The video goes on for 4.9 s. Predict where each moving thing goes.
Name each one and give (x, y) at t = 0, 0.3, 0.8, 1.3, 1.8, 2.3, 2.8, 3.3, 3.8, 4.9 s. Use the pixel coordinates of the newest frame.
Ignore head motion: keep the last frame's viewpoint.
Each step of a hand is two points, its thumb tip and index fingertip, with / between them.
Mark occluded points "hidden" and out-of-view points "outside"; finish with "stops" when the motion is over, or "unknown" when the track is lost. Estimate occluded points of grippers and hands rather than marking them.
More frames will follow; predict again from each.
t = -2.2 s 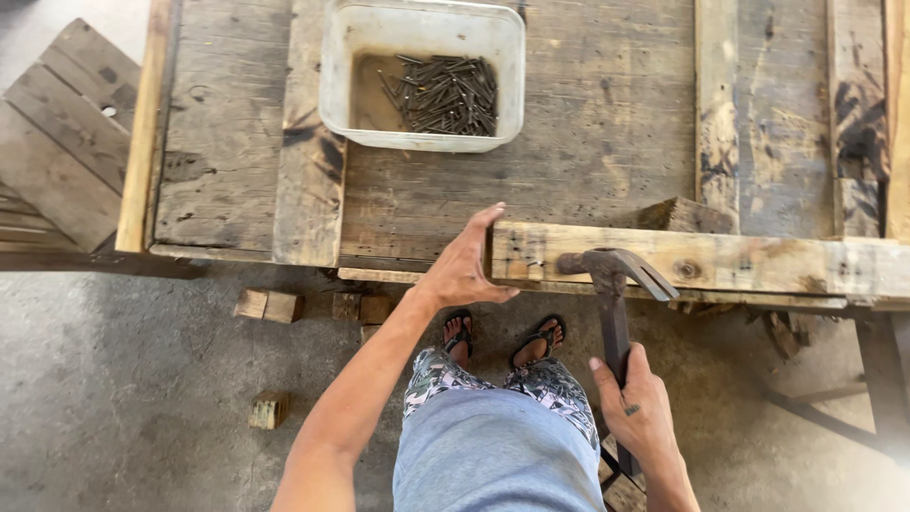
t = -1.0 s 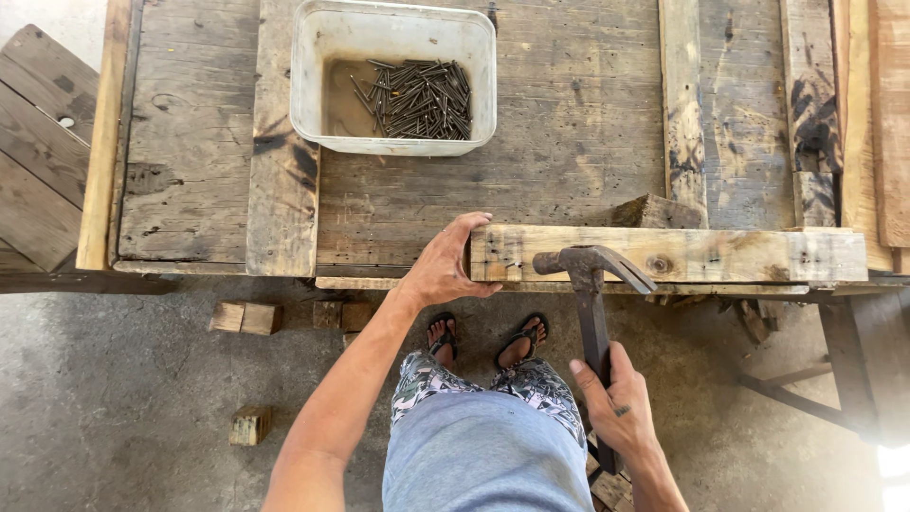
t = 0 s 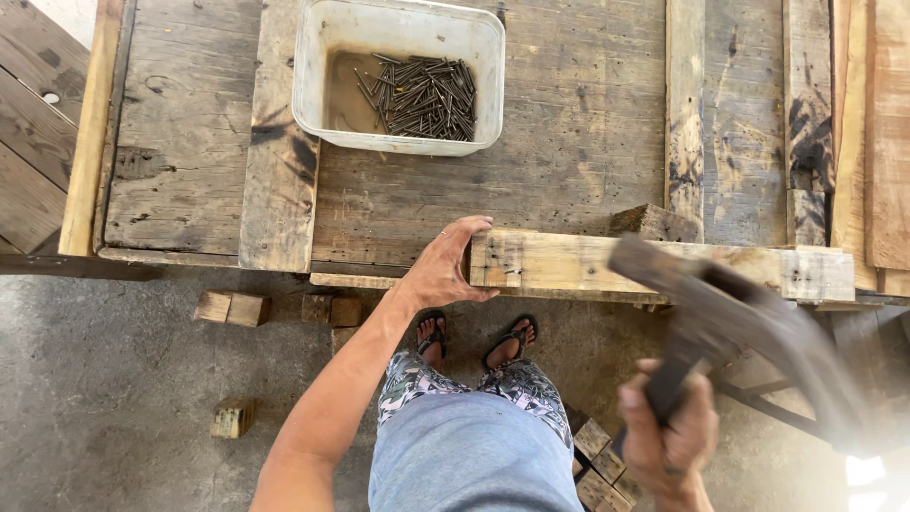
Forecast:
claw hammer: (700, 338) (760, 432) (673, 344) (605, 308) (589, 315) (584, 318) (586, 313) (588, 323) (572, 342) (665, 345)
left hand: (492, 296)/(490, 227) (492, 296)/(491, 226) (493, 296)/(491, 224) (493, 294)/(489, 219) (499, 292)/(520, 267) (499, 293)/(514, 282) (492, 297)/(503, 235) (491, 295)/(488, 222) stops
right hand: (627, 388)/(643, 372) (651, 410)/(678, 389) (616, 387)/(638, 372) (587, 362)/(604, 362) (578, 361)/(600, 366) (577, 365)/(603, 371) (578, 358)/(603, 364) (574, 375)/(589, 368) (569, 389)/(586, 370) (631, 392)/(637, 383)

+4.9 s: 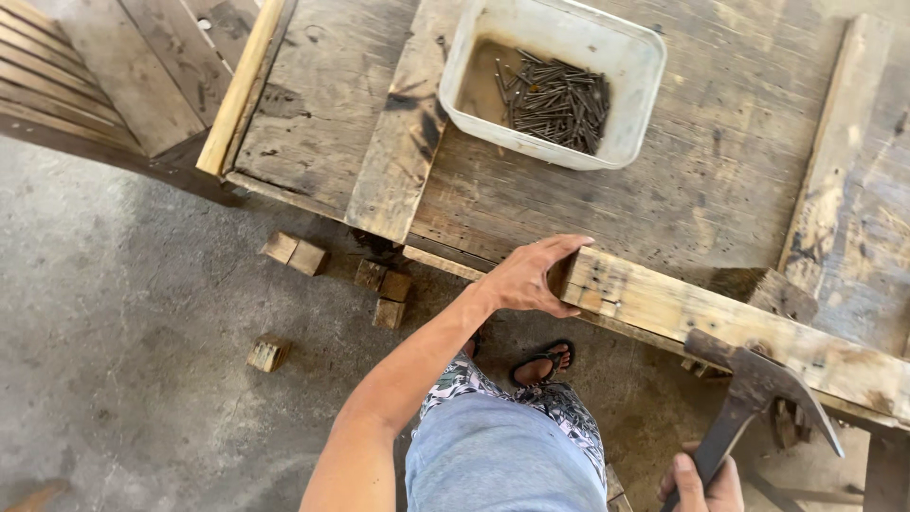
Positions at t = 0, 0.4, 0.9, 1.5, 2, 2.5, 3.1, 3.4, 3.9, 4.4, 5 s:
claw hammer: (734, 420) (728, 420) (681, 424) (640, 410) (632, 401) (641, 394) (613, 407) (617, 403) (672, 402) outside (713, 428)
left hand: (574, 314)/(590, 237) (573, 315)/(590, 240) (596, 261)/(601, 248) (596, 265)/(603, 257) (595, 264)/(604, 256) (606, 267)/(613, 255) (598, 266)/(607, 255) stops
right hand: (682, 457)/(690, 449) (681, 456)/(688, 450) (646, 467)/(652, 461) (621, 437)/(643, 427) (613, 430)/(631, 420) (619, 433)/(637, 423) (612, 438)/(630, 417) (606, 429)/(629, 413) (639, 439)/(660, 432) outside/(768, 497) (657, 459)/(674, 449)

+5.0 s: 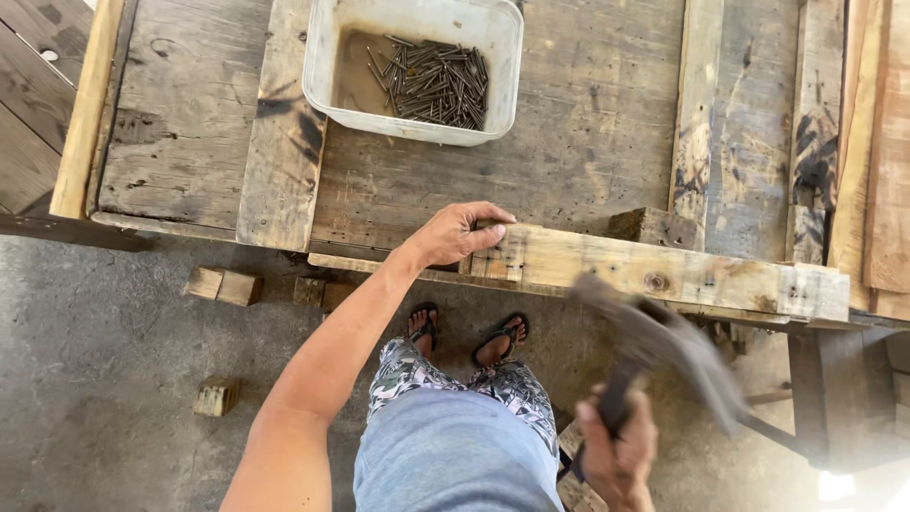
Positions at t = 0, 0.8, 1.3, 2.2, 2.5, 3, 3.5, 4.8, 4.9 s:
claw hammer: (633, 363) (789, 472) (625, 345) (801, 440) (589, 344) (561, 320) (665, 356) (619, 386) (618, 393)
pale knotted plank with end blocks: (660, 274) (659, 269) (660, 268) (660, 269) (663, 272) (670, 271) (674, 266) (632, 272) (629, 274)
left hand: (503, 234)/(511, 223) (507, 225)/(517, 217) (511, 221)/(521, 213) (512, 221)/(520, 215) (515, 221)/(526, 215) (518, 220)/(528, 212) (510, 267)/(503, 197) (464, 286)/(476, 214) (456, 287)/(471, 214)
right hand: (590, 404)/(604, 391) (727, 406)/(753, 393) (596, 391)/(614, 384) (723, 435)/(754, 421) (577, 396)/(592, 398) (547, 356)/(571, 353) (610, 380)/(619, 377) (582, 415)/(588, 422) (583, 418)/(587, 426)

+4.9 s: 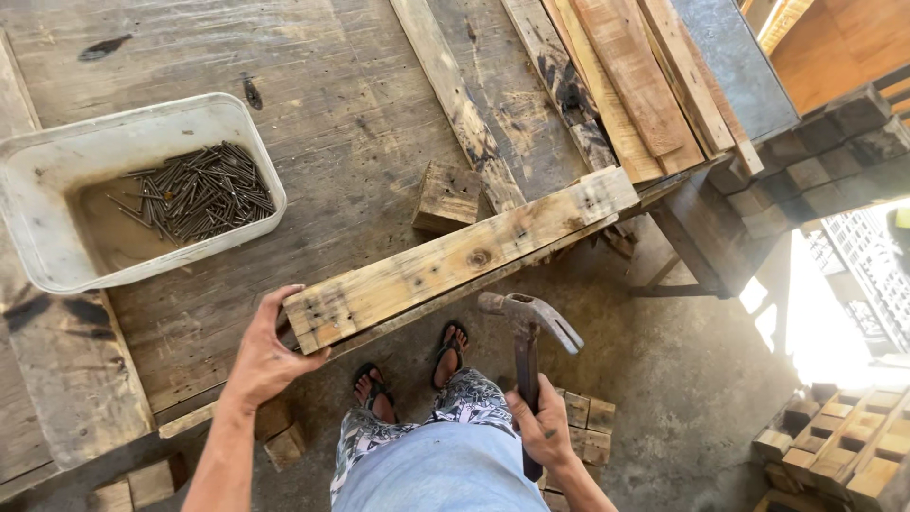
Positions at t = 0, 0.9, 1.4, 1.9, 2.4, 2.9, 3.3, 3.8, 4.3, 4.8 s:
claw hammer: (526, 353) (440, 332) (569, 392) (591, 338) (438, 302) (669, 313) (732, 304) (714, 302) (663, 253) (621, 231)
pale knotted plank with end blocks: (469, 256) (503, 230) (501, 229) (498, 222) (496, 221) (495, 229) (459, 258) (429, 283) (464, 261) (467, 261)
left hand: (331, 357)/(305, 286) (360, 335)/(320, 267) (357, 332)/(316, 264) (359, 333)/(314, 261) (356, 335)/(315, 258) (349, 351)/(317, 276) (474, 276)/(446, 225) (476, 279)/(487, 220) (511, 271)/(495, 212) (257, 313)/(246, 299)
right hand: (510, 393)/(518, 396) (452, 366)/(470, 351) (561, 378)/(539, 371) (535, 366)/(516, 365) (444, 347)/(460, 340) (618, 328)/(618, 303) (683, 321)/(677, 323) (676, 316)/(670, 321) (639, 274)/(638, 284) (606, 251)/(609, 262)

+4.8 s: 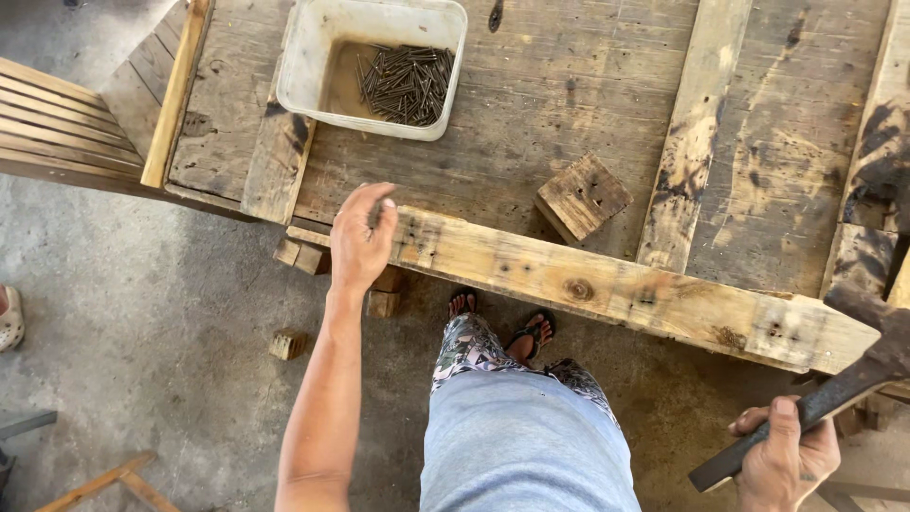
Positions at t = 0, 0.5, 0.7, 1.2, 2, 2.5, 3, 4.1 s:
claw hammer: (832, 398) (799, 368) (653, 249) (542, 208) (700, 416) (693, 431) (691, 435) (718, 481)
dark metal nail: hidden hidden hidden hidden hidden (409, 95) (406, 106) (769, 301)
left hand: (393, 202)/(396, 187) (471, 210)/(457, 222) (461, 205)/(452, 207) (471, 213)/(462, 215) (416, 96)/(425, 88) (424, 95)/(425, 78) (413, 78)/(413, 69) (775, 312)/(770, 308)
right hand: (784, 401)/(776, 415) (742, 398)/(735, 396) (634, 294)/(629, 283) (538, 230)/(555, 240) (631, 393)/(661, 392) (629, 396)/(646, 426) (636, 409)/(645, 435) (671, 505)/(685, 509)

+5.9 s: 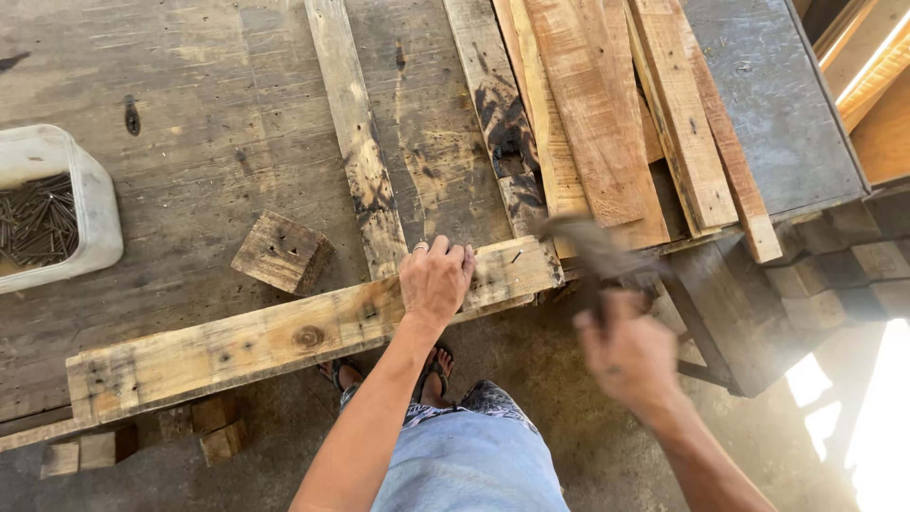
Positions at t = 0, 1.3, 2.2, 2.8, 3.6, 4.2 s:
claw hammer: (600, 277) (575, 312) (778, 301) (613, 298) (563, 302) (553, 303)
left hand: (470, 249)/(455, 263) (475, 250)/(460, 262) (474, 247)/(460, 261) (475, 245)/(463, 259) (474, 245)/(461, 257) (340, 233)/(341, 223)
right hand: (608, 315)/(626, 303) (578, 343)/(597, 335) (697, 341)/(703, 326) (613, 347)/(619, 346) (553, 348)/(570, 344) (538, 342)/(555, 333)

